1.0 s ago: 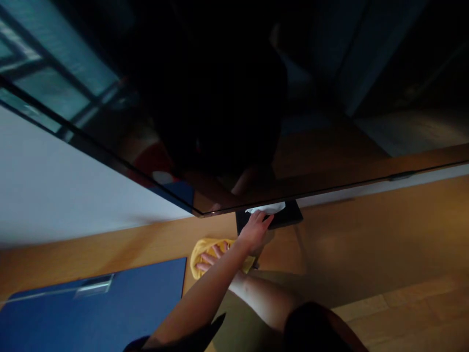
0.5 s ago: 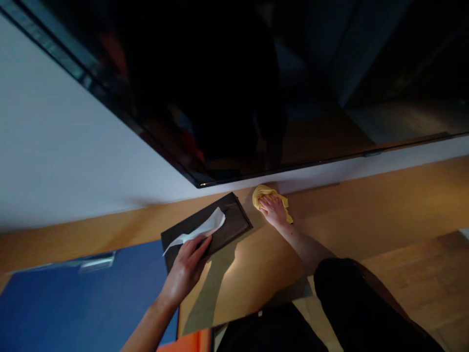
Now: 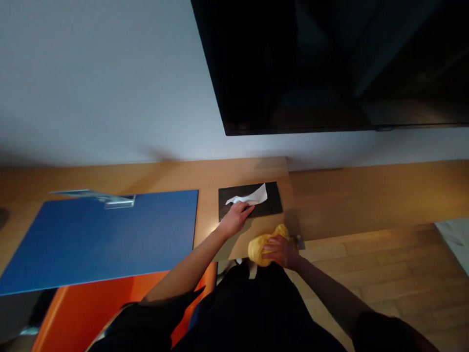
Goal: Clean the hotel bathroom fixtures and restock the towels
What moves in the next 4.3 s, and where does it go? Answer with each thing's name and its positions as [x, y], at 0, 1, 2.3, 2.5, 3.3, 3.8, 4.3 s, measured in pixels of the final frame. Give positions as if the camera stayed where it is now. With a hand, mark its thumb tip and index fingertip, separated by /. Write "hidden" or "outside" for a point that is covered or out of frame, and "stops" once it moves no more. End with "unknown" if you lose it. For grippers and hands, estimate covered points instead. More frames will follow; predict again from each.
yellow cleaning cloth: [266, 245] hidden [291, 230] [282, 237] [283, 244] [304, 229] [268, 219]
black tissue box: [250, 201] [255, 217] [253, 212] [254, 213] [254, 211] [254, 208] [257, 160]
left hand: [248, 215]/[254, 207] [253, 228]/[261, 219] [249, 200]/[247, 205] [246, 201]/[244, 208] [260, 216]/[262, 209] [250, 227]/[245, 202] [251, 178]/[249, 155]

